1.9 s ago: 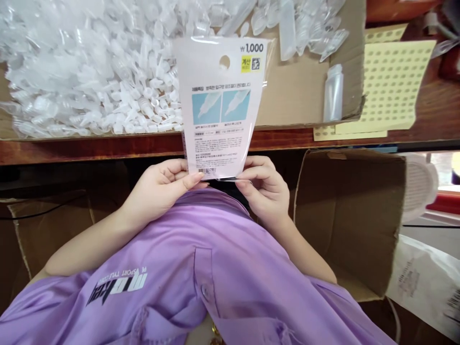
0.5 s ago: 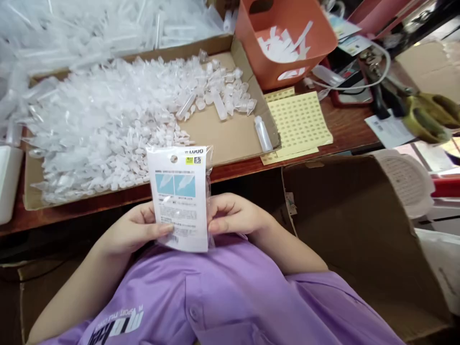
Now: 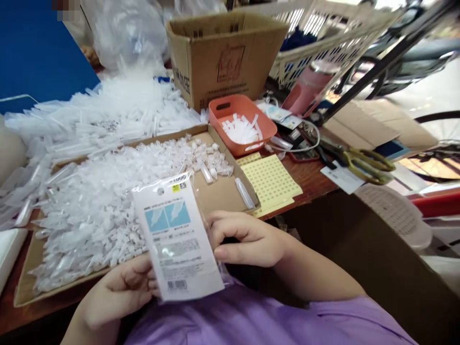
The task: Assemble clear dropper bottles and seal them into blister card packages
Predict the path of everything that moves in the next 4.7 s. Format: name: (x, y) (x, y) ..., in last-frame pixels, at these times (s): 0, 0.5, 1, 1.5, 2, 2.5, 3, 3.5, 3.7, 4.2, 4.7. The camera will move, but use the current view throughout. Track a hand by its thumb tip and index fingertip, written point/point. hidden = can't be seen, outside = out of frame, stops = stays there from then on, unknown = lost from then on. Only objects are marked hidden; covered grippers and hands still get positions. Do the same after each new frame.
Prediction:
printed blister card package: (178, 238) (188, 25) hidden hidden hidden hidden hidden hidden hidden hidden hidden
clear dropper bottle: (244, 194) (244, 194) (244, 195) (222, 199) (212, 212) (158, 253) (117, 282) (129, 299) (151, 305) (164, 295) (182, 289)
clear dropper bottle: hidden hidden hidden hidden hidden (93, 288) (99, 291) (118, 303) (139, 307) (152, 296) (170, 290)
right hand: (215, 256)/(223, 263) (213, 21)/(195, 55) (239, 185)/(243, 186) (215, 196)/(212, 182) (215, 203)/(211, 185) (163, 241)/(156, 219) (107, 275)/(120, 249) (151, 226)/(154, 221) (181, 225)/(180, 227) (182, 227)/(183, 230) (184, 269)/(171, 266)

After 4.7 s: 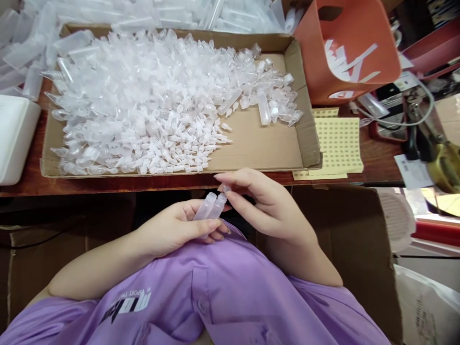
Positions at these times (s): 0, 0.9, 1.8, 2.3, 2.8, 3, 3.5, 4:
clear dropper bottle: (215, 212) (211, 214) (213, 219) (213, 230) (217, 237) (218, 238) (223, 227) (210, 217)
clear dropper bottle: (204, 209) (200, 218) (204, 207) (207, 216) (211, 225) (213, 225) (210, 217) (199, 207)
white dropper nozzle: (226, 189) (227, 205) (225, 196) (232, 207) (234, 220) (234, 223) (240, 207) (224, 193)
white dropper nozzle: hidden hidden (223, 140) (222, 197) (224, 209) (225, 214) (222, 198) (206, 187)
left hand: (229, 221)/(225, 224) (221, 222)/(224, 217) (229, 213)/(231, 215) (233, 225)/(234, 232) (240, 233)/(217, 253) (239, 236)/(216, 252) (240, 227)/(239, 234) (227, 212)/(230, 214)
right hand: (228, 194)/(215, 187) (232, 203)/(226, 207) (228, 144)/(226, 143) (233, 192)/(222, 197) unknown

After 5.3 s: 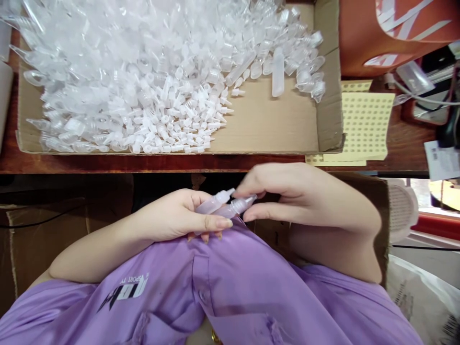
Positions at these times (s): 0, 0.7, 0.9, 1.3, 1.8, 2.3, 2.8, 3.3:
white dropper nozzle: (227, 194) (228, 197) (228, 199) (233, 207) (231, 209) (224, 182) (228, 184) (240, 198)
clear pointed cap: (246, 202) (245, 204) (245, 204) (251, 211) (244, 211) (244, 191) (245, 194) (246, 211)
clear pointed cap: hidden hidden hidden hidden hidden (318, 75) (274, 129) (248, 196)
left hand: (240, 228)/(220, 232) (237, 234)/(223, 235) (239, 233)/(222, 234) (239, 237)/(225, 235) (236, 237)/(222, 236) (246, 214)/(226, 228) (250, 216)/(225, 227) (246, 231)/(223, 238)
right hand: (244, 225)/(238, 206) (243, 232)/(233, 208) (240, 224)/(238, 211) (236, 220)/(246, 216) (232, 223)/(247, 221) (327, 76)/(316, 79) (283, 127)/(265, 122) (247, 204)/(240, 198)

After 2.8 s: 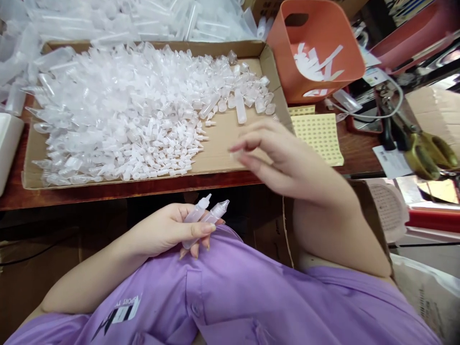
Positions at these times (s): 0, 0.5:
clear dropper bottle: (205, 223) (210, 231)
clear dropper bottle: (194, 216) (200, 224)
white dropper nozzle: (206, 200) (218, 212)
clear pointed cap: (221, 208) (224, 224)
clear pointed cap: (236, 153) (219, 210)
left hand: (224, 227)/(208, 241) (224, 242)/(207, 251)
right hand: (241, 152)/(229, 148) (219, 217)/(213, 212)

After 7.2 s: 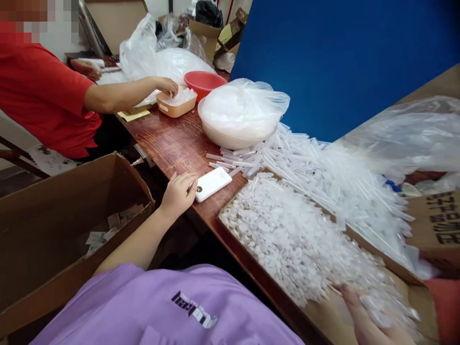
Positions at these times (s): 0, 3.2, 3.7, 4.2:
clear dropper bottle: (377, 311) outside stops
clear dropper bottle: (372, 315) outside stops

